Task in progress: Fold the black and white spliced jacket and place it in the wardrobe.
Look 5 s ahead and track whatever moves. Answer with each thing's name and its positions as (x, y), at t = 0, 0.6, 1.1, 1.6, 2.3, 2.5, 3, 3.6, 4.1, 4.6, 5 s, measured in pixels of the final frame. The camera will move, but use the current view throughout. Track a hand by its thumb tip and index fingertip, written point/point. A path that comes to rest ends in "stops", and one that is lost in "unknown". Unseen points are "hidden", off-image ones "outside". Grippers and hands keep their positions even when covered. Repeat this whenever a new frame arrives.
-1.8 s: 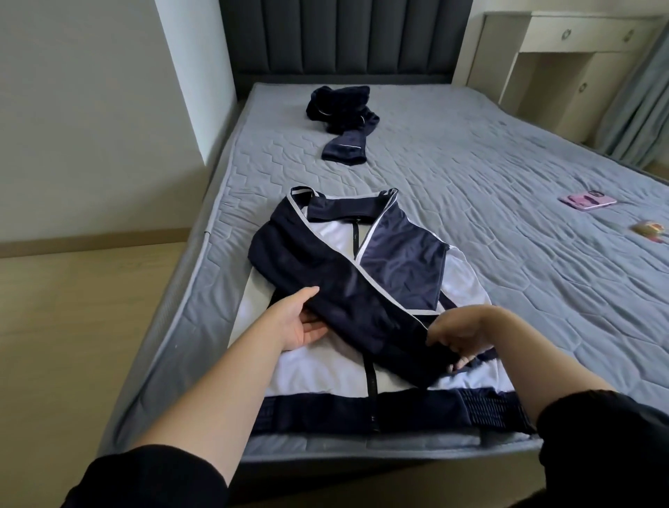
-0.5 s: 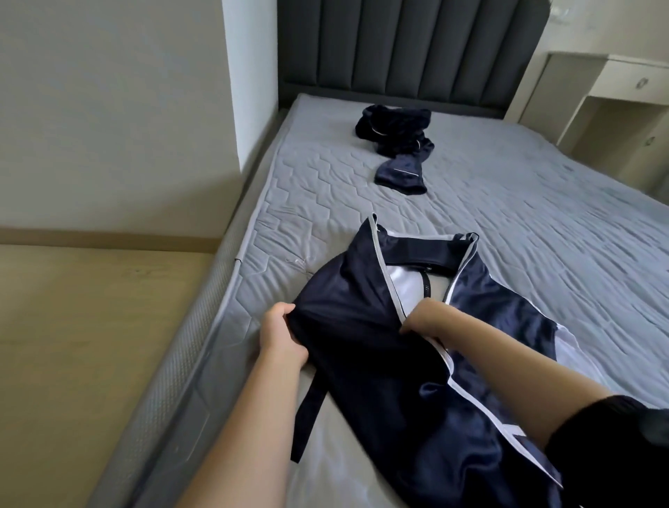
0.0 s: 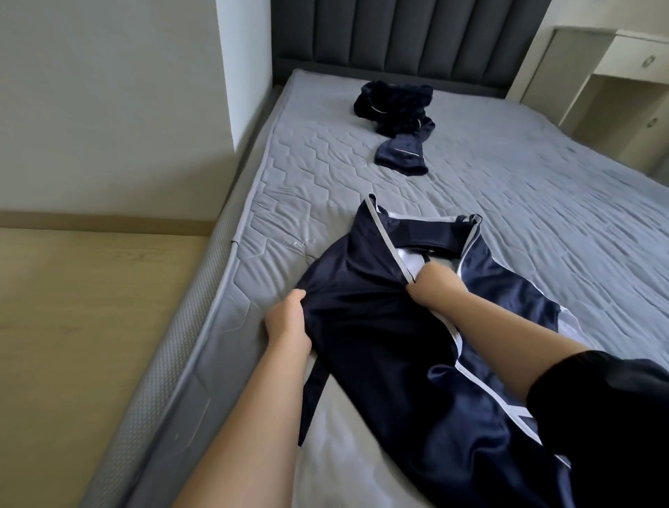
black and white jacket: (434, 367) (431, 379) (416, 359) (418, 354) (412, 360) (415, 359) (416, 352) (423, 354) (419, 352) (414, 348) (415, 347)
left hand: (307, 293)/(310, 297) (444, 385)/(427, 332) (500, 457)/(485, 395) (436, 405)/(455, 454) (391, 431)/(381, 478) (404, 482)/(403, 500) (347, 428)/(330, 444) (337, 412)/(327, 401) (401, 455)/(398, 395) (432, 461)/(429, 400) (448, 464)/(442, 404)
right hand: (414, 285)/(419, 289) (471, 364)/(513, 410) (528, 450)/(567, 479) (530, 408)/(506, 432) (480, 413)/(463, 418) (494, 411)/(485, 414) (446, 426)/(448, 444) (433, 428)/(473, 480) (490, 413)/(510, 446) (490, 445)/(498, 399) (486, 454)/(494, 400)

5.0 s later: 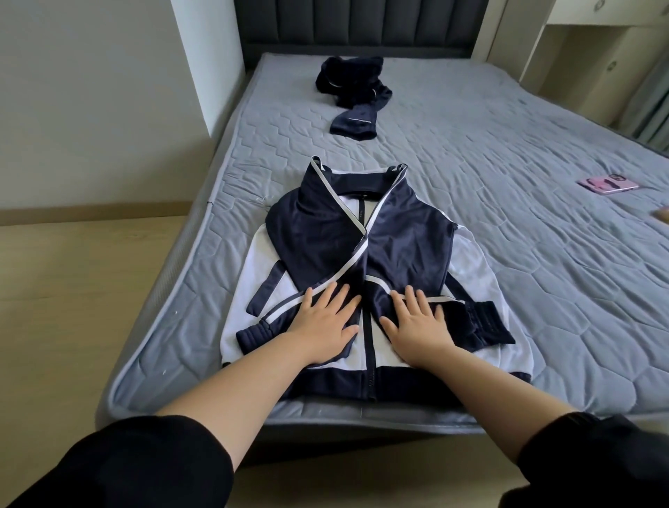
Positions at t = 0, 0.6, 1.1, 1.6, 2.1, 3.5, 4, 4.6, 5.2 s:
black and white jacket: (368, 278) (368, 287) (368, 287) (368, 287) (361, 280) (366, 295) (366, 298) (362, 293) (364, 291)
left hand: (355, 322)/(356, 290) (337, 274)/(335, 246) (322, 224)/(315, 205) (322, 229)/(314, 206) (321, 229)/(315, 207) (325, 241)/(333, 238) (294, 217)/(299, 226) (278, 202)/(278, 219) (354, 228)/(353, 211)
right hand: (381, 313)/(394, 285) (380, 267)/(393, 253) (353, 234)/(362, 217) (357, 183)/(358, 166) (368, 179)/(365, 177) (423, 218)/(422, 213) (427, 228)/(422, 233) (438, 205)/(434, 217) (415, 200)/(425, 179)

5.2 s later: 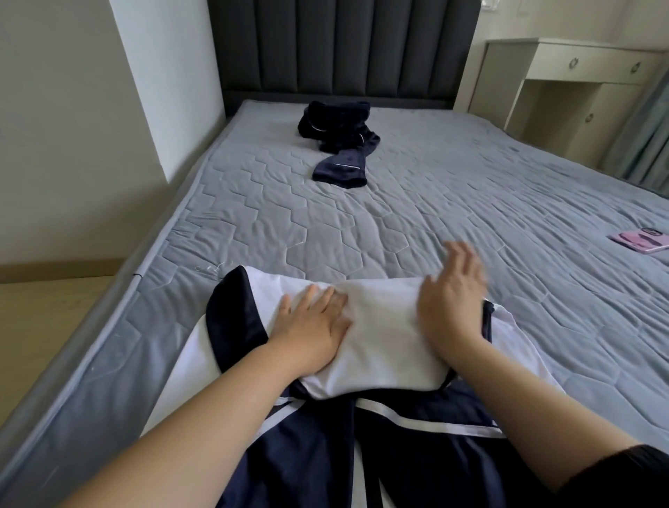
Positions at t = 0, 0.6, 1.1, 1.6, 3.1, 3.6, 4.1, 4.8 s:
black and white jacket: (361, 393) (361, 397) (359, 395) (353, 347) (381, 453) (361, 438) (364, 441) (362, 431)
left hand: (345, 313)/(344, 285) (286, 302)/(271, 274) (290, 318)/(287, 262) (243, 222)/(243, 227) (394, 383)/(366, 332) (396, 417)/(377, 355) (369, 410)/(349, 353) (347, 410)/(332, 354)
right hand: (433, 274)/(443, 244) (411, 310)/(425, 291) (408, 321)/(396, 264) (433, 222)/(422, 224) (490, 501)/(489, 474) (428, 352)/(413, 321) (488, 381)/(492, 352) (565, 366)/(568, 358)

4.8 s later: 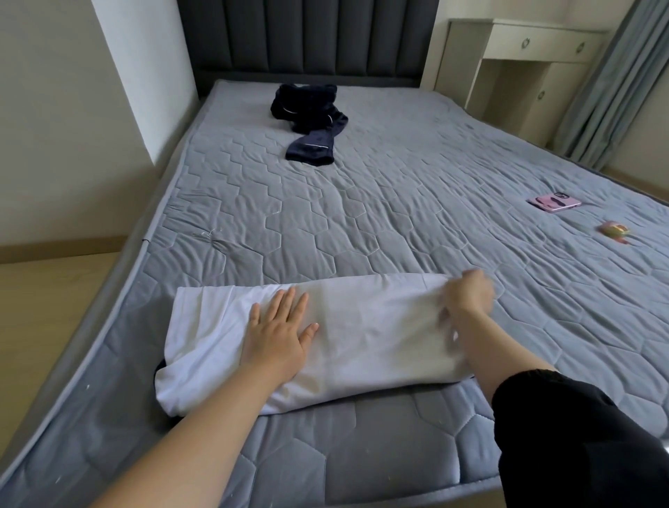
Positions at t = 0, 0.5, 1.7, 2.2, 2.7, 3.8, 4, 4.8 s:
black and white jacket: (324, 337) (325, 339) (341, 341) (338, 342) (334, 339) (362, 302) (379, 315) (385, 330)
left hand: (312, 320)/(301, 286) (284, 307)/(285, 286) (181, 286)/(159, 308) (177, 293)/(168, 318) (213, 343)/(221, 345) (342, 250)/(359, 257) (343, 282)/(350, 264) (386, 310)/(376, 289)
right hand: (462, 286)/(468, 283) (330, 272)/(338, 254) (289, 312)/(296, 288) (289, 311)/(297, 288) (299, 301)/(303, 286) unknown

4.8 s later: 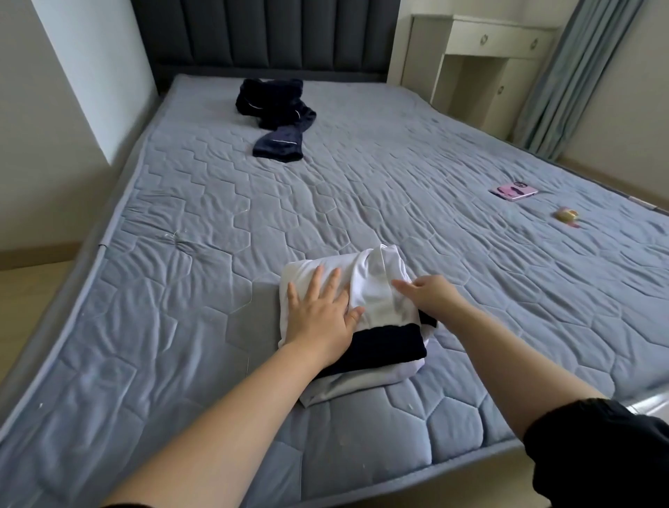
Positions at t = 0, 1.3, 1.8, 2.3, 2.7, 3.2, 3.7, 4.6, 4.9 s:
black and white jacket: (358, 323) (352, 325) (355, 327) (351, 327) (351, 321) (319, 252) outside hidden hidden
left hand: (357, 303)/(347, 283) (345, 284)/(339, 259) (358, 317)/(344, 283) (352, 320)/(336, 283) (383, 353)/(368, 298) (322, 259)/(317, 222) (157, 16)/(168, 18) unknown
right hand: (394, 283)/(415, 296) (388, 319)/(377, 324) (398, 269)/(404, 278) (376, 272)/(380, 256) (378, 298)/(389, 318) (337, 253)/(331, 257) (200, 46)/(205, 58) unknown

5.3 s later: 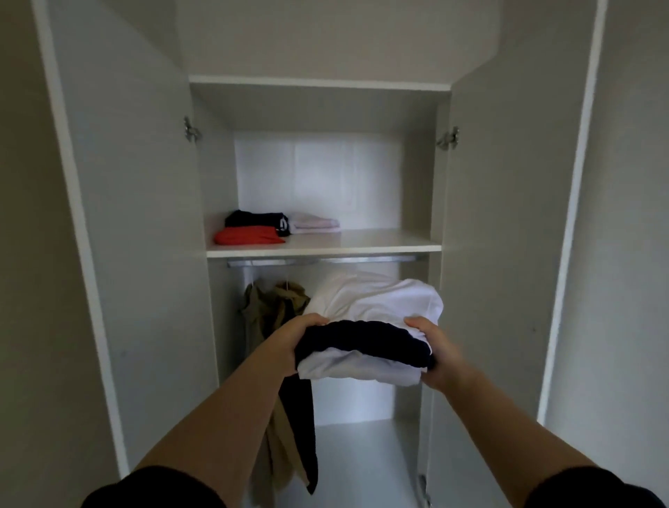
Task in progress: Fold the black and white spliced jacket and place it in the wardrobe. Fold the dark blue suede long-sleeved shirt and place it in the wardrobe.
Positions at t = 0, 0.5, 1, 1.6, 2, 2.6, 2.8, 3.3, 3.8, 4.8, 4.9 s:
black and white jacket: (368, 327) (309, 230) (309, 222) (311, 231) (308, 225) (302, 223) (302, 223) hidden hidden hidden hidden
left hand: (331, 325)/(336, 333) (293, 232)/(297, 238) (285, 220)/(283, 224) (306, 226)/(304, 222) (310, 224)/(306, 229) (397, 243)/(400, 226) (465, 254)/(471, 228) outside unknown
right hand: (400, 320)/(388, 329) (337, 231)/(333, 236) (328, 225)/(329, 225) (313, 223)/(311, 228) (322, 223)/(323, 230) (426, 238)/(431, 227) (508, 257)/(518, 237) unknown

